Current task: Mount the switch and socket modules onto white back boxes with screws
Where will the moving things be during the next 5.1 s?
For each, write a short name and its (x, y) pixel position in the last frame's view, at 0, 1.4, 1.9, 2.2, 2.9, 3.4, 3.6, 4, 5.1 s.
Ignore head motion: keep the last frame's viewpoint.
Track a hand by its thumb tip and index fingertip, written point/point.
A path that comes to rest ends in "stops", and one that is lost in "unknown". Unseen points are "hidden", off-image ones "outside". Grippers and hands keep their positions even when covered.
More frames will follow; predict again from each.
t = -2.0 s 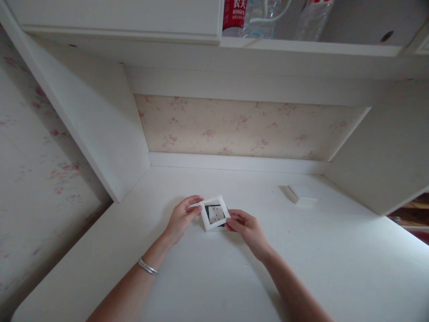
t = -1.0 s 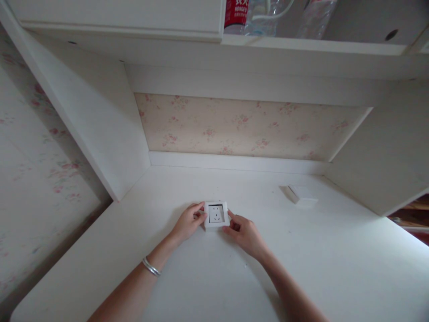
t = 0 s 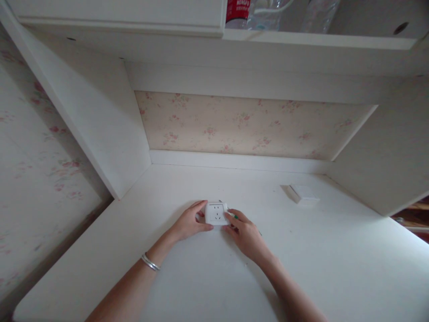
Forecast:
right hand: (228, 227)/(223, 214) (228, 227)/(222, 217) (228, 227)/(222, 217) (229, 227)/(223, 219) (229, 227)/(222, 219) (229, 227)/(222, 221) (229, 226)/(222, 219) (230, 226)/(223, 218) (226, 228)/(220, 203)

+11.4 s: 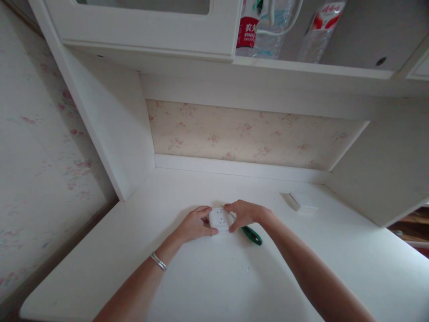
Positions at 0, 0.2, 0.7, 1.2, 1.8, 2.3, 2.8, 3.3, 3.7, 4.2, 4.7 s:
white socket module on back box: (220, 219) (219, 220) (219, 221) (220, 223) (285, 228) (296, 231) (296, 233) (297, 231) (293, 231) (292, 232) (313, 219)
white square cover frame: (220, 217) (219, 218) (220, 219) (221, 221) (286, 227) (297, 229) (296, 231) (297, 230) (294, 229) (293, 231) (314, 217)
left hand: (216, 234)/(217, 212) (216, 235)/(216, 210) (215, 239)/(213, 205) (218, 239)/(216, 208) (282, 243)/(276, 217) (291, 249)/(284, 223) (290, 250)/(285, 229) (295, 253)/(288, 226) (260, 237)/(261, 215) (202, 225)/(203, 218) (202, 225)/(204, 219)
right hand: (232, 234)/(223, 213) (233, 236)/(224, 213) (230, 242)/(219, 203) (230, 238)/(219, 212) (292, 249)/(276, 215) (306, 250)/(292, 221) (307, 248)/(292, 222) (297, 244)/(298, 226) (289, 243)/(295, 231) (286, 240)/(294, 231) (309, 227)/(317, 221)

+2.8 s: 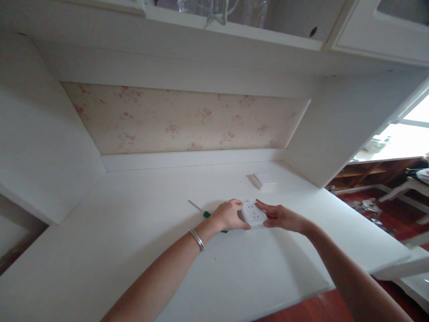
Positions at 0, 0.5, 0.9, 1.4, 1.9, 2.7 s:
white socket module on back box: (253, 215) (254, 213) (252, 213) (251, 215) (270, 196) (269, 197)
white square cover frame: (253, 213) (254, 211) (252, 211) (251, 213) (270, 194) (270, 195)
left hand: (251, 231)/(248, 211) (256, 232)/(250, 207) (222, 227)/(222, 204) (159, 231)/(163, 222) (161, 230)/(165, 222) (165, 235)/(170, 233)
right hand: (265, 224)/(254, 203) (258, 222)/(259, 205) (251, 224)/(257, 210) (248, 222)/(256, 210) (268, 203)/(275, 195) (207, 229)/(204, 217)

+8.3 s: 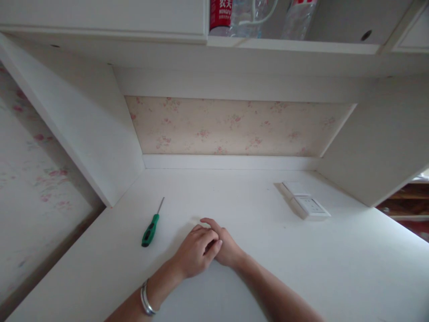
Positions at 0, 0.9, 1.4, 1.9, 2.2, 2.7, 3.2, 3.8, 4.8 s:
right hand: (205, 246)/(200, 223) (205, 246)/(199, 231) stops

